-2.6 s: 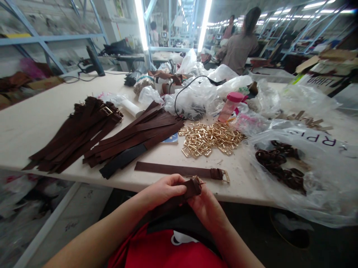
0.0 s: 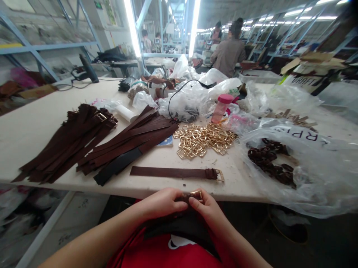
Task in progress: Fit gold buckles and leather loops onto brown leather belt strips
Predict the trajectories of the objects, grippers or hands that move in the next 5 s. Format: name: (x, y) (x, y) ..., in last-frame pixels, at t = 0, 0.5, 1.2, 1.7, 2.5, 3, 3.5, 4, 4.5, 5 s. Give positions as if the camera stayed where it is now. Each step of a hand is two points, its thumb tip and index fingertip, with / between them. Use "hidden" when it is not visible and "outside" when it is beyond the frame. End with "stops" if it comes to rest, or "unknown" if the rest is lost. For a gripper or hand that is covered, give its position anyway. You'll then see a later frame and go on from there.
brown leather strap with gold buckle: (171, 208) (180, 164) (174, 163) stops
brown leather belt strip: hidden hidden (133, 144) (150, 166) (172, 190) (166, 194) (176, 188) (185, 181) (182, 184) (180, 186)
left hand: (185, 208)/(184, 209) (184, 159)/(184, 161) (156, 142)/(153, 138) (160, 157)/(158, 157) (166, 175)/(178, 192) (176, 184)/(176, 184) (192, 178)/(191, 180) (200, 171)/(195, 175) (196, 175)/(191, 177) (196, 179)/(190, 181)
right hand: (192, 197)/(195, 197) (215, 158)/(215, 158) (217, 161)/(219, 156) (213, 167)/(212, 159) (203, 158)/(203, 155) (200, 162)/(197, 158) (207, 161)/(203, 157) (266, 147)/(264, 146) (267, 145)/(265, 146) unknown

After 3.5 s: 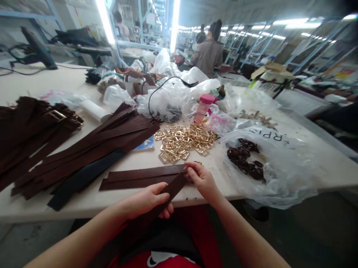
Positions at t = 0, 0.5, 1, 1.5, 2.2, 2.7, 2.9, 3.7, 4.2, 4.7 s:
brown leather belt strip: (154, 208) (165, 198) (161, 203) (159, 209) (161, 209) (141, 226) (140, 227) (153, 205) (156, 203) (147, 211)
small brown leather loop: hidden hidden hidden hidden (198, 171) (171, 185) (166, 192) hidden hidden hidden
left hand: (173, 194)/(172, 194) (182, 185)/(177, 187) (177, 191)/(173, 190) (177, 201)/(171, 197) (181, 195)/(179, 199) (164, 205)/(162, 215) (163, 209)/(165, 204) (171, 190)/(166, 198) (171, 188)/(171, 188) (163, 197)/(163, 194)
right hand: (189, 170)/(185, 165) (242, 149)/(241, 148) (243, 148)/(241, 148) unknown

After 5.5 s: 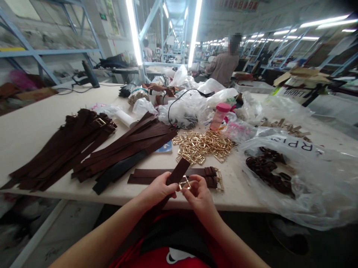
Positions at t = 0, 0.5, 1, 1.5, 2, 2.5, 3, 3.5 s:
brown leather belt strip: (158, 203) (153, 201) (148, 205) (148, 210) (156, 211) (159, 213) (156, 214) (157, 219)
gold buckle: (185, 183) (172, 188) (170, 192) (178, 175) (181, 180) (184, 180) (173, 191) (174, 198)
left hand: (179, 187)/(179, 182) (172, 183)/(173, 180) (167, 183)/(166, 186) (166, 193)/(165, 195) (173, 195)/(173, 198) (176, 197)/(178, 199) (175, 199)/(175, 196) (178, 199)/(179, 205)
right hand: (184, 188)/(190, 180) (186, 189)/(184, 184) (175, 185)/(176, 185) (185, 179)/(185, 180) (186, 187)/(184, 188) (189, 183)/(189, 177) (180, 190)/(179, 186) (179, 198)/(178, 194)

